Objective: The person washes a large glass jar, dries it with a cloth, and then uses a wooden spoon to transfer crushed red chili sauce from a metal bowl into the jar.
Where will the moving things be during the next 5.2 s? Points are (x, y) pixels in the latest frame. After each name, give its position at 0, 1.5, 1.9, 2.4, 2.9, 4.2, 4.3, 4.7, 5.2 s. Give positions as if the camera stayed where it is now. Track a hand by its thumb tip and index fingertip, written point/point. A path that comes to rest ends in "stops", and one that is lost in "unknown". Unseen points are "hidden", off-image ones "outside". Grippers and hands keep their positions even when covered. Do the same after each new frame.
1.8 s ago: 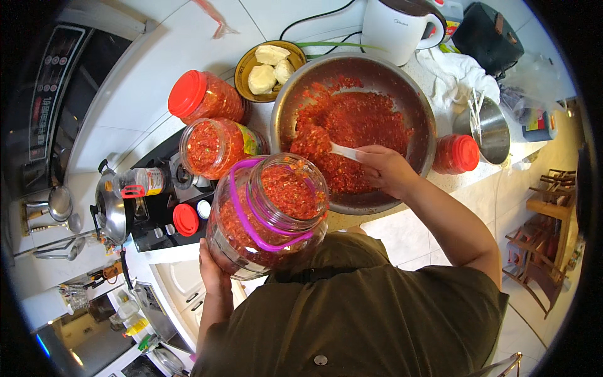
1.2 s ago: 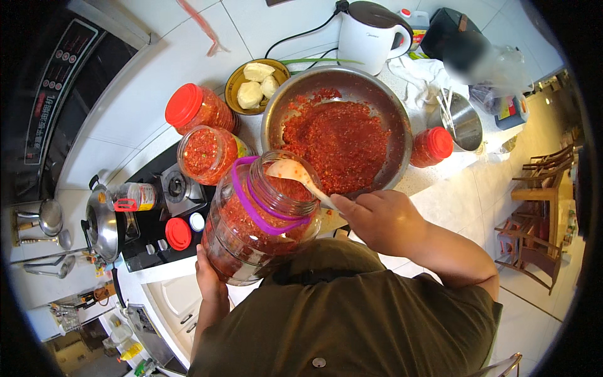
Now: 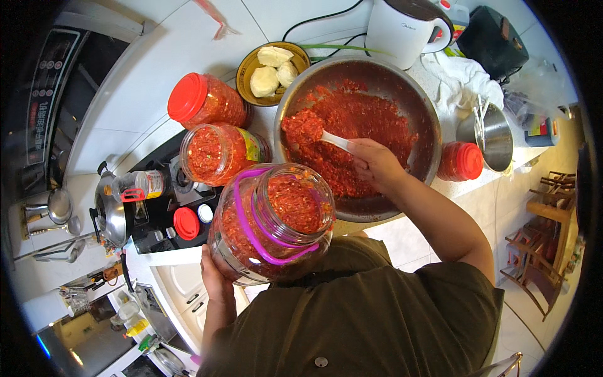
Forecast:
wooden spoon: (326, 137) (328, 153) (346, 151) (337, 197) (416, 149) (355, 198) (331, 211) (415, 133) (329, 158)
right hand: (351, 145)/(344, 147) (345, 159)/(341, 164) (373, 160)/(367, 162) (364, 242)/(359, 218) (426, 174)/(424, 163) (385, 237)/(379, 213) (372, 255)/(361, 231) (420, 152)/(420, 146) (348, 166)/(343, 169)

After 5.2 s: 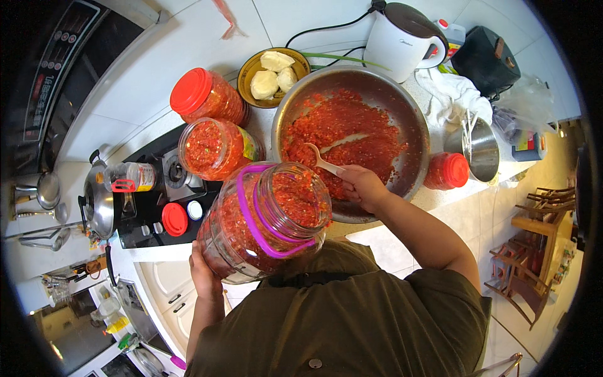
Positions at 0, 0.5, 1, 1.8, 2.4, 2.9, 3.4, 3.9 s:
large glass jar with purple handle: (264, 223) (264, 217) (264, 215) (259, 225) (263, 238) (252, 238) (250, 234) (246, 235)
wooden spoon: (321, 163) (361, 156) (342, 185) (300, 161) (298, 171) (275, 184) (279, 178) (272, 182)
left hand: (192, 243)/(207, 237) (194, 241)/(209, 234) (193, 238)/(210, 232) (191, 245)/(206, 235) (225, 225)/(240, 208) (235, 207)/(253, 193) (232, 205)/(249, 190) (230, 204)/(246, 191)
right hand: (339, 172)/(334, 174) (387, 177)/(375, 171) (377, 235)/(369, 212) (320, 189)/(307, 180) (319, 223)/(307, 202) (297, 239)/(284, 217) (297, 234)/(282, 212) (290, 238)/(274, 215)

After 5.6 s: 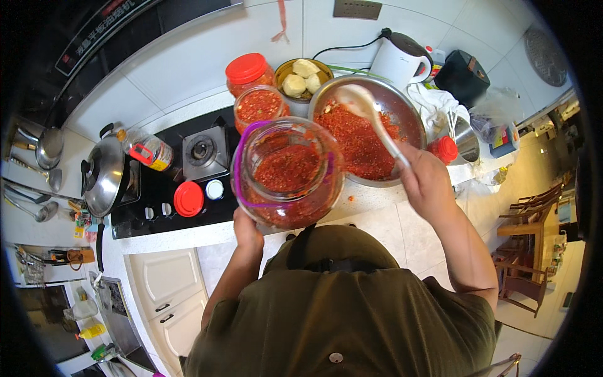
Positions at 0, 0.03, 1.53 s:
wooden spoon: (375, 121) (390, 122) (390, 77)
large metal bowl of chili sauce: (367, 131) (367, 131) (370, 82)
left hand: (244, 202)/(251, 196) (244, 207)/(250, 202) (375, 145)/(372, 139)
right hand: (402, 167)/(396, 146) (408, 161)/(405, 142) (418, 90)/(412, 90)

